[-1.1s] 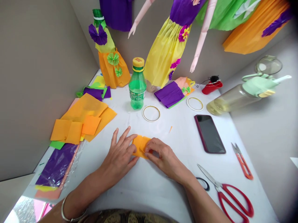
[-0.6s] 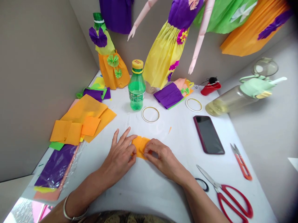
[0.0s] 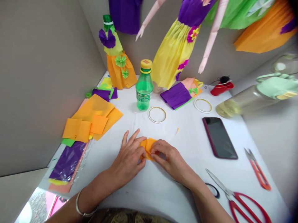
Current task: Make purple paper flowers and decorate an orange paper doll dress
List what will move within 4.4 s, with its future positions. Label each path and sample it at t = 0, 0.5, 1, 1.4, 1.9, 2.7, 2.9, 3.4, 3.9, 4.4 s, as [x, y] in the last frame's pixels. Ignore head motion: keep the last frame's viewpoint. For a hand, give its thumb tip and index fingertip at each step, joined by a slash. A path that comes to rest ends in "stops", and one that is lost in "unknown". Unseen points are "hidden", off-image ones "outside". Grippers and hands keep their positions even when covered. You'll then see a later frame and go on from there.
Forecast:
left hand: [142, 155]/[143, 157] [141, 154]/[143, 157] [140, 154]/[144, 153] [140, 154]/[142, 157] [142, 156]/[144, 158] [146, 156]/[145, 157] [147, 159]/[145, 156] [142, 155]/[143, 158] stops
right hand: [153, 155]/[153, 159] [152, 154]/[152, 158] [151, 157]/[150, 159] [154, 154]/[154, 157] [153, 156]/[152, 160] [158, 154]/[157, 155] [158, 155]/[158, 158] [160, 156]/[157, 156] [155, 166]/[153, 153] [153, 162]/[150, 154]

